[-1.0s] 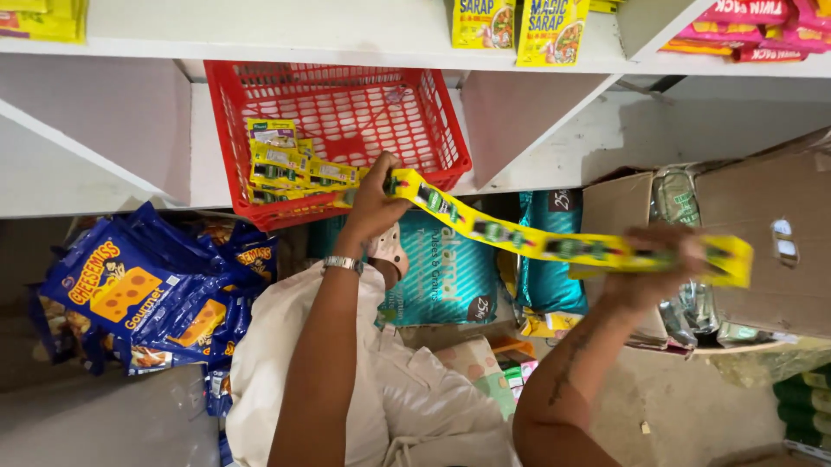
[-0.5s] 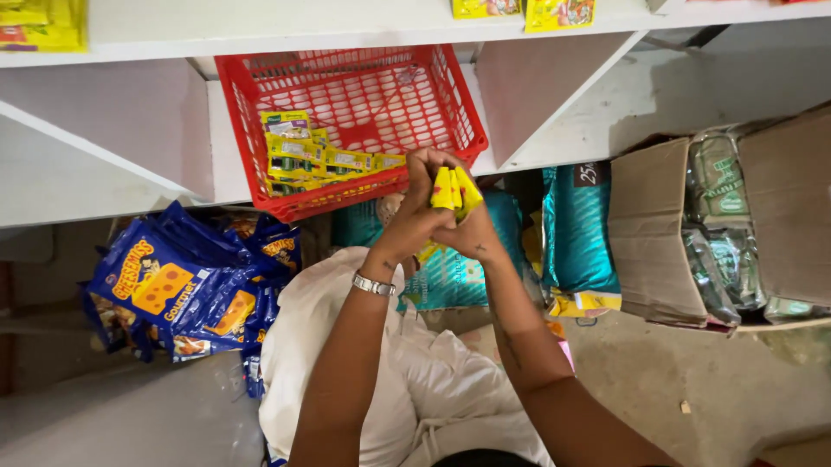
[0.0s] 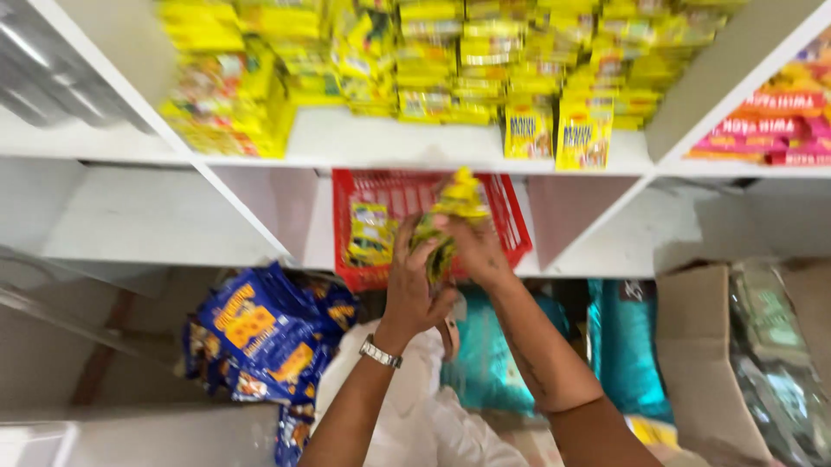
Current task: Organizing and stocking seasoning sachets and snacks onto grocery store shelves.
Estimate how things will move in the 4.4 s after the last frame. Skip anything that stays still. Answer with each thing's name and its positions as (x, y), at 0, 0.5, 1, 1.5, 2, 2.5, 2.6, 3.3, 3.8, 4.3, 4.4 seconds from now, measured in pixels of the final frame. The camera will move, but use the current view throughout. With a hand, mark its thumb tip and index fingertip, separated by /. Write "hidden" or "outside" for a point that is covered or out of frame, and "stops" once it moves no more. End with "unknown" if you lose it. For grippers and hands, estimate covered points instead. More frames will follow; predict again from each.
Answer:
long yellow-green seasoning sachet strip: (453, 214) (343, 46) (366, 52) (375, 85) (365, 90) (365, 90) (365, 90) (365, 90) (365, 90) hidden hidden
long yellow-green seasoning sachet strip: (374, 244) (374, 244) (374, 244) (374, 244) (374, 244) (362, 216) (368, 214) (428, 206) (464, 261) (479, 283) (481, 288)
left hand: (456, 278)/(430, 236) (348, 76)/outside (387, 3)/outside (389, 45)/(382, 27) (363, 242)/(364, 238) (398, 259)/(397, 257) (396, 255)/(398, 253) (462, 277)/(457, 245) (555, 312)/(548, 268) (595, 349)/(597, 289) (582, 341)/(578, 276)
right hand: (441, 222)/(439, 203) (403, 155)/(416, 111) (397, 146)/(418, 124) (401, 161)/(421, 140) (413, 263)/(415, 254) (421, 265)/(417, 248) (427, 257)/(423, 249) (504, 239)/(492, 227) (525, 308)/(523, 262) (587, 317)/(587, 298) (589, 318)/(597, 311)

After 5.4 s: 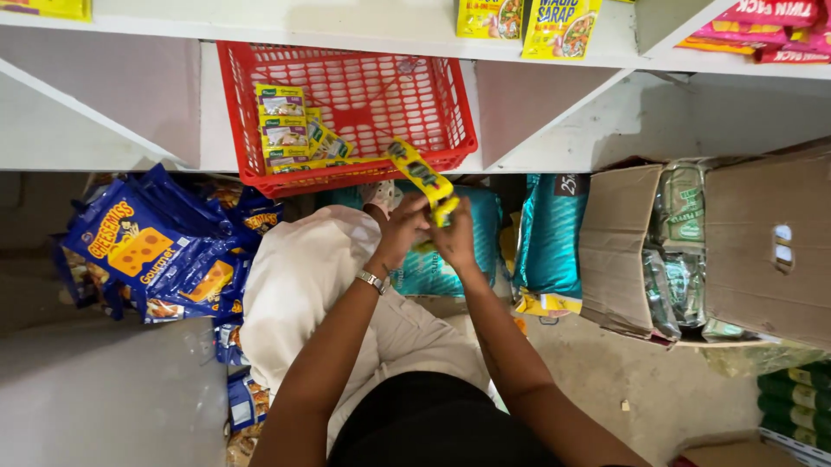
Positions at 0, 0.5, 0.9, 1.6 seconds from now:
long yellow-green seasoning sachet strip: (427, 182) (474, 213) (545, 224) (581, 219)
left hand: (424, 220)/(430, 199) (435, 198)/(430, 165) (423, 176)/(422, 155) (368, 144)/(367, 123)
right hand: (426, 219)/(439, 200) (468, 232)/(490, 197) (671, 274)/(644, 245) (772, 280)/(734, 255)

